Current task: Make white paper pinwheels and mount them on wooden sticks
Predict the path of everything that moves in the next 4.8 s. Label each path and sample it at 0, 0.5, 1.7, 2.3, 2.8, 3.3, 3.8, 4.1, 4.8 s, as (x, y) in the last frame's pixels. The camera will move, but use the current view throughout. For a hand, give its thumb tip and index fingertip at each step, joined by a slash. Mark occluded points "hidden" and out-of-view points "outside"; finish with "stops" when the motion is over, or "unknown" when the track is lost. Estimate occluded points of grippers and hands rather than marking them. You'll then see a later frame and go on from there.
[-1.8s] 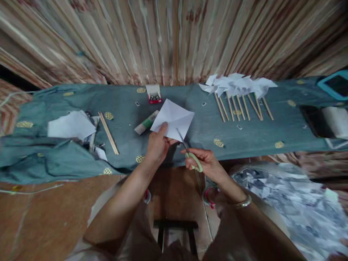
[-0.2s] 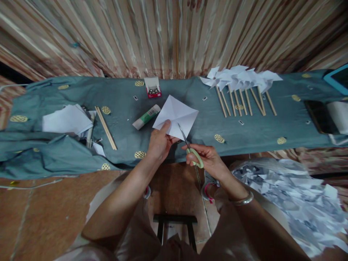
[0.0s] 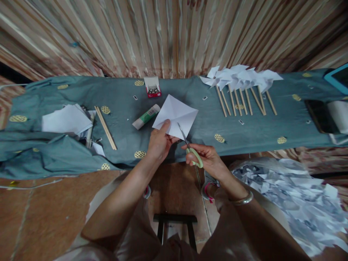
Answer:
white paper square: (175, 117) (176, 118) (175, 118) (165, 114) (192, 140) (192, 128) (176, 113) (169, 109) (174, 112)
green-handled scissors: (189, 146) (188, 146) (188, 146) (204, 148) (213, 128) (213, 125) (201, 136) (190, 150) (190, 149)
left hand: (171, 120)/(173, 119) (172, 119)/(173, 120) (170, 120)/(174, 120) (163, 116)/(161, 114) (191, 138)/(187, 141) (202, 141)/(196, 139) (185, 125)/(178, 124) (178, 120)/(173, 118) (183, 123)/(177, 121)
right hand: (187, 155)/(182, 150) (186, 155)/(182, 150) (185, 155)/(182, 150) (204, 158)/(197, 154) (202, 140)/(204, 131) (200, 131)/(205, 125) (196, 141)/(193, 138) (187, 160)/(183, 155) (187, 158)/(183, 154)

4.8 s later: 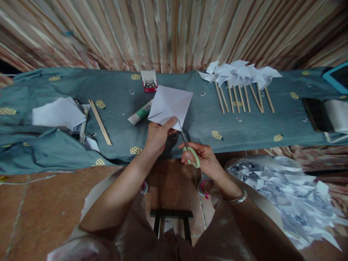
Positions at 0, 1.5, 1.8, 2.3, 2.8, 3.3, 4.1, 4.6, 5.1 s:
white paper square: (170, 107) (173, 111) (174, 111) (177, 113) (179, 114) (179, 115) (179, 115) (178, 115) (165, 100)
left hand: (179, 118)/(174, 117) (179, 122)/(177, 121) (179, 122)/(176, 120) (182, 125)/(178, 123) (184, 126)/(179, 123) (184, 127)/(180, 125) (184, 126)/(180, 123) (184, 126)/(181, 122) (172, 114)/(167, 112)
right hand: (183, 154)/(179, 150) (182, 154)/(180, 150) (181, 155)/(180, 149) (183, 154)/(181, 148) (183, 153)/(182, 148) (184, 152)/(182, 148) (183, 151)/(182, 149) (183, 152)/(181, 149) (189, 151)/(186, 150)

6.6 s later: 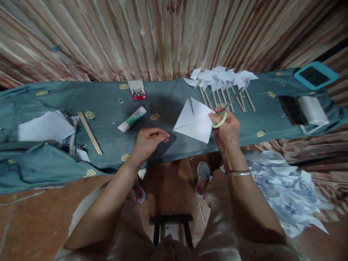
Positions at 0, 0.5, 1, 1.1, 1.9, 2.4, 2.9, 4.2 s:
white paper square: (195, 120) (178, 125) (153, 112) (153, 113) (156, 115) (157, 116) (157, 116) (160, 118)
green-handled scissors: (225, 109) (205, 116) (179, 139) (177, 145) stops
left hand: (169, 134)/(168, 137) (175, 125)/(178, 127) (147, 113)/(152, 111) (146, 113)/(151, 111) (150, 116)/(155, 115) (151, 116)/(155, 114) (150, 115)/(153, 113) (154, 118)/(157, 117)
right hand: (209, 115)/(215, 112) (191, 117)/(197, 116) (178, 144)/(174, 145) (175, 151)/(172, 152) (174, 155)/(173, 155) (173, 156)/(173, 154) (172, 157)/(173, 155) (171, 158)/(172, 153)

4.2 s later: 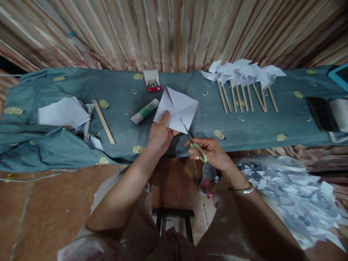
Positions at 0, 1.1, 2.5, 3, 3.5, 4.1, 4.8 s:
white paper square: (175, 111) (178, 113) (179, 113) (169, 106) (186, 121) (194, 123) (180, 113)
green-handled scissors: (192, 142) (193, 141) (193, 141) (199, 146) (224, 120) (220, 121) (205, 125)
left hand: (169, 111)/(172, 110) (170, 112)/(174, 111) (172, 112)/(176, 110) (162, 107)/(163, 100) (180, 118)/(182, 116) (178, 108)/(193, 116) (176, 115)/(179, 108)
right hand: (186, 154)/(185, 148) (186, 153)/(187, 148) (187, 151)/(187, 149) (196, 158)/(194, 155) (215, 123)/(213, 126) (207, 128)/(210, 126) (197, 127)/(196, 130)

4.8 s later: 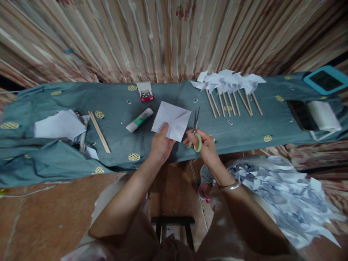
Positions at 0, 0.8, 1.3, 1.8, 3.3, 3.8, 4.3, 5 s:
white paper square: (172, 121) (163, 117) (163, 118) (163, 117) (164, 118) (166, 120) stops
green-handled scissors: (195, 131) (183, 150) stops
left hand: (168, 123)/(170, 116) (160, 119)/(165, 114) (160, 120)/(165, 114) (159, 121)/(165, 114) (160, 122)/(165, 113) (162, 122)/(166, 115) stops
right hand: (187, 134)/(187, 136) (178, 157)/(178, 158) (176, 159)/(178, 158) stops

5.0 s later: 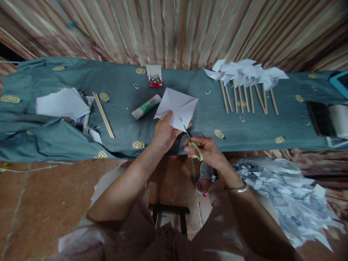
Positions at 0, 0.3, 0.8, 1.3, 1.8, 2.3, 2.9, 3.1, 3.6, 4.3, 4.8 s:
white paper square: (176, 109) (178, 110) (178, 111) (179, 111) (179, 111) (178, 111) (175, 107) (167, 104) (176, 115) (178, 116) (177, 118)
green-handled scissors: (190, 141) (191, 140) (191, 140) (192, 140) (192, 140) (192, 140) (192, 144) (202, 141) (213, 125) (212, 119) (207, 115)
left hand: (173, 111)/(176, 105) (174, 112)/(178, 106) (175, 113)/(181, 108) (175, 114)/(181, 108) (175, 113)/(182, 108) (175, 112)/(181, 107) (171, 109)/(176, 102) (165, 107)/(170, 101) (173, 112)/(184, 112) (185, 131)/(190, 127) (178, 131)/(181, 123)
right hand: (183, 151)/(185, 149) (183, 150)/(185, 148) (183, 150)/(185, 147) (183, 150)/(186, 147) (183, 150)/(185, 147) (183, 150)/(185, 147) (184, 157)/(186, 151) (195, 153)/(196, 145) (208, 130)/(214, 122) (211, 124)/(216, 119) (205, 115)/(205, 112)

